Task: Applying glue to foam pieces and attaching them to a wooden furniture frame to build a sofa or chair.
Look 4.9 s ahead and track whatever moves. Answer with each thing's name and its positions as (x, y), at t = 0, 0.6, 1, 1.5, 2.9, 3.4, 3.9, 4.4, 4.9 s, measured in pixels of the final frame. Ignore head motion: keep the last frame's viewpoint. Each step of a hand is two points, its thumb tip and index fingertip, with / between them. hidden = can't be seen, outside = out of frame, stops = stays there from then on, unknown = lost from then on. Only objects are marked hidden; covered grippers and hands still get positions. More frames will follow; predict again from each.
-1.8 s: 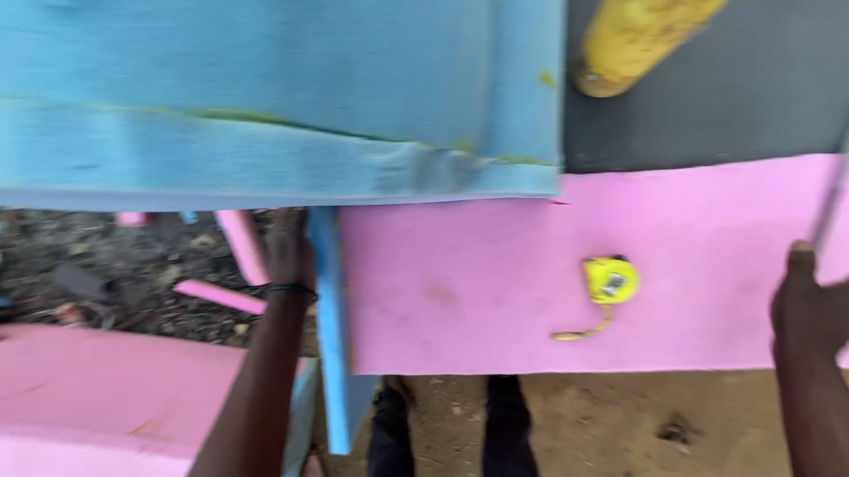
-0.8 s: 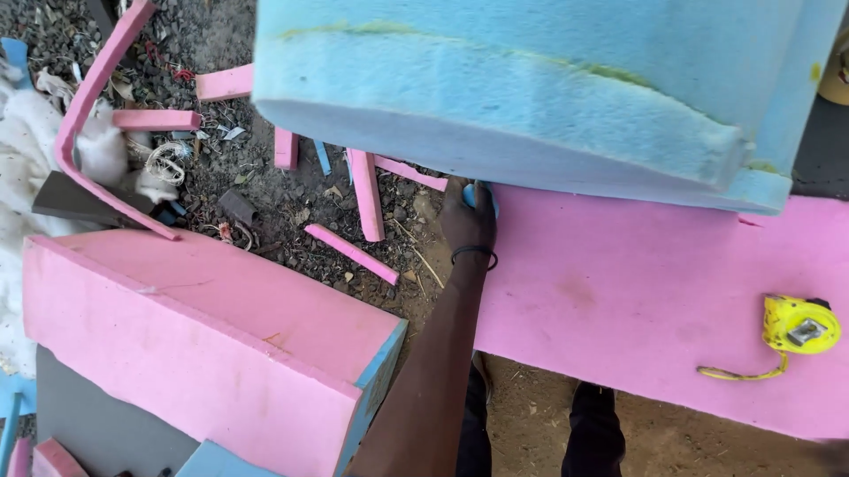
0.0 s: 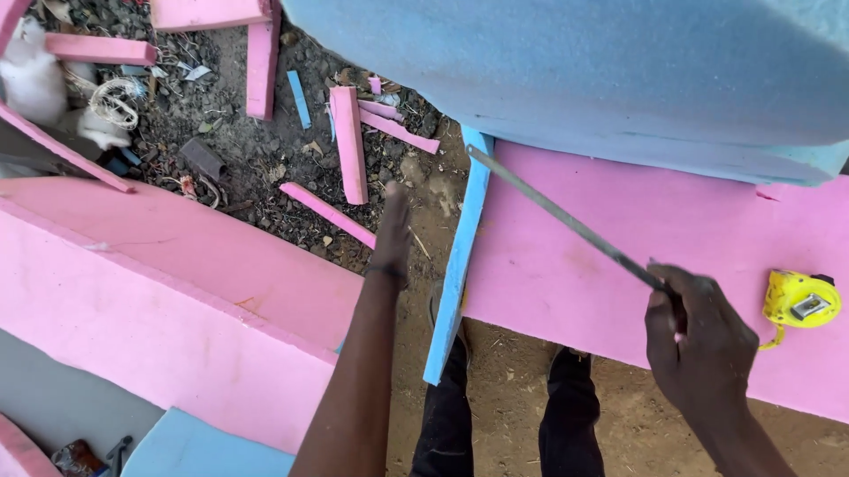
hacksaw blade: (573, 224) (590, 316) (606, 324) (624, 418) outside outside hidden outside outside
left hand: (396, 191)/(413, 183) (429, 245)/(445, 271) (435, 248)/(442, 246) (495, 417)/(501, 383) outside outside unknown
right hand: (660, 295)/(656, 267) (654, 391)/(666, 372) (671, 420)/(655, 401) outside outside outside unknown

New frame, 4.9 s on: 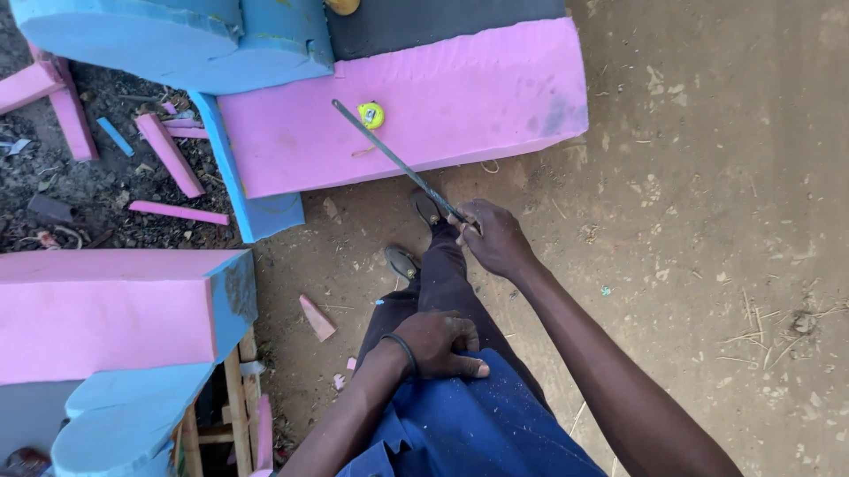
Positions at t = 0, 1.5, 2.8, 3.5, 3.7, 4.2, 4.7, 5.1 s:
hacksaw blade: (401, 163) (304, 124) (444, 152) (448, 143) (424, 176) (378, 204) (372, 221) (422, 187)
yellow tape measure: (371, 115) (371, 115) (377, 127) (413, 164) (408, 203) (365, 264) (344, 281) (360, 220)
left hand: (489, 373)/(475, 352) (322, 130)/(324, 130) (371, 142)/(367, 120) (410, 178)/(404, 153) (400, 210)/(391, 179) (361, 247)/(357, 209) (368, 251)/(359, 228) (378, 201)/(383, 193)
right hand: (463, 228)/(455, 214) (341, 198)/(333, 197) (460, 183)/(459, 185) (423, 156)/(431, 157) (401, 214)/(415, 188) (376, 256)/(387, 241) (358, 256)/(375, 250) (384, 198)/(408, 189)

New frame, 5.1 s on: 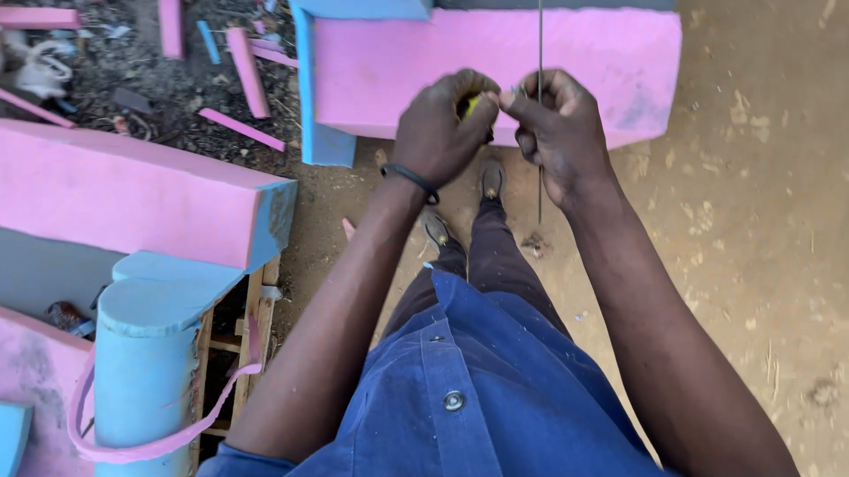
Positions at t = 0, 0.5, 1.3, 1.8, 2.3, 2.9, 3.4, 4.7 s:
hacksaw blade: (540, 90) (566, 58) (495, 55) (722, 34) (460, 181) (611, 142) (479, 109) (379, 81)
yellow tape measure: (474, 109) (496, 91) (435, 105) (337, 198) (445, 267) (482, 222) (438, 164) (386, 50)
left hand: (493, 96)/(494, 95) (512, 67)/(508, 75) (459, 78)/(447, 88) (372, 180)/(364, 187) (467, 233)/(463, 234) (478, 182)/(477, 200) (425, 132)/(424, 144) (307, 22)/(285, 18)
right hand: (501, 94)/(524, 90) (532, 61)/(543, 60) (466, 71)/(477, 71) (673, 49)/(683, 51) (472, 215)/(474, 212) (616, 147)/(608, 143) (498, 124)/(491, 118) (394, 110)/(398, 107)

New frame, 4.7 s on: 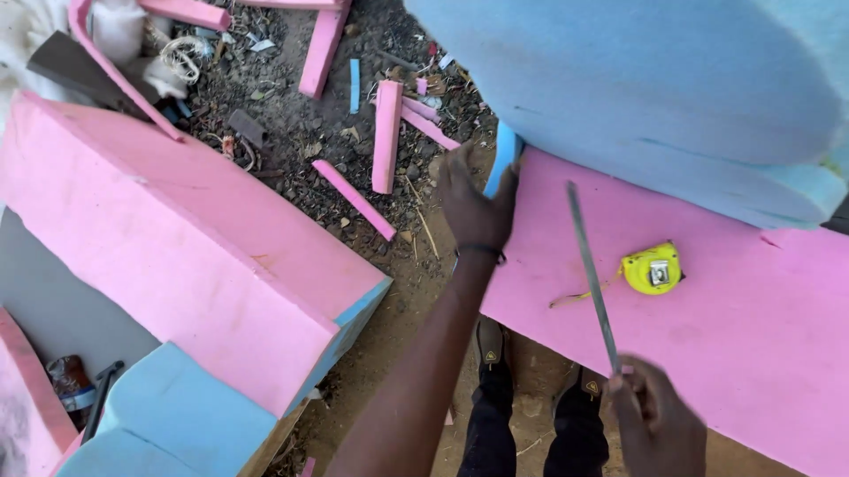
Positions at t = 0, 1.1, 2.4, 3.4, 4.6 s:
hacksaw blade: (597, 294) (558, 213) (533, 187) (532, 207) (499, 285)
long blue foam strip: (501, 159) (498, 170) (492, 165) (490, 178) (486, 202)
left hand: (514, 165)/(477, 144) (509, 163)/(497, 148) (499, 159)/(500, 147) (500, 168)/(491, 162) (481, 203)/(475, 208)
right hand: (614, 377)/(617, 356) (582, 249)/(578, 246) (549, 214)/(547, 216) (555, 247)/(548, 223) (512, 345)/(512, 337)

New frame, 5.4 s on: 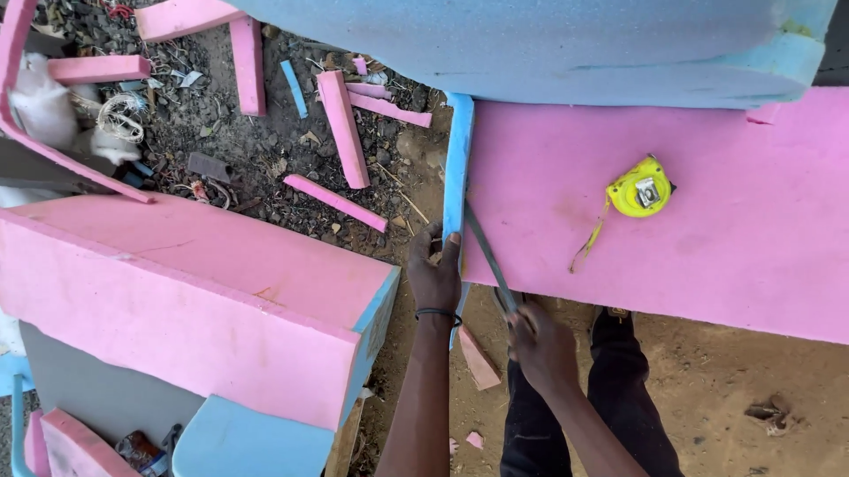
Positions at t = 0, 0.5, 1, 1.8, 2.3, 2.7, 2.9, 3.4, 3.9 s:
hacksaw blade: (488, 257) (488, 290) (494, 322) (445, 254) (472, 313) (553, 338) (576, 345) (555, 176) (532, 163)
long blue foam strip: (455, 199) (457, 197) (461, 208) (468, 203) (476, 204) (365, 296) (271, 287) (289, 225) (289, 225)
left hand: (455, 236)/(444, 227) (453, 237)/(438, 227) (458, 269)/(446, 262) (454, 280)/(446, 274) (460, 285)/(453, 279) (368, 376)/(357, 362) (297, 360)/(266, 356) (489, 101)/(466, 102) (466, 107)/(451, 88)
right hand: (514, 314)/(509, 326) (509, 349)/(509, 364) (524, 381)/(515, 387) (485, 333)/(482, 332) (509, 369)/(502, 368) unknown

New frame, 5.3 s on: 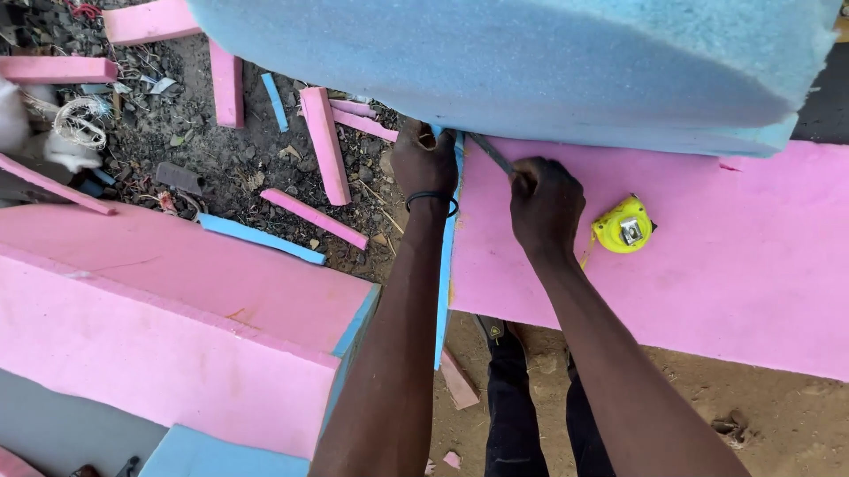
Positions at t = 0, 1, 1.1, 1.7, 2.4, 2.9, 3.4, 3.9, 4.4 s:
hacksaw blade: (494, 154) (484, 190) (501, 219) (558, 314) (565, 321) (534, 312) (520, 314) (475, 282) (468, 280)
left hand: (446, 134)/(433, 127) (441, 124)/(433, 129) (434, 124)/(423, 126) (465, 133)/(454, 149) (372, 207)/(394, 209) (431, 259)/(442, 256) (464, 306)/(447, 295) (458, 302)/(440, 282) (455, 307)/(438, 288)
right hand: (519, 179)/(516, 172) (503, 230)/(505, 219) (533, 272)/(534, 261) (626, 375)/(619, 365) (618, 392)/(613, 384) (586, 393)/(576, 374) (600, 353)/(585, 325) (554, 324)/(550, 312) (554, 320)/(546, 310)

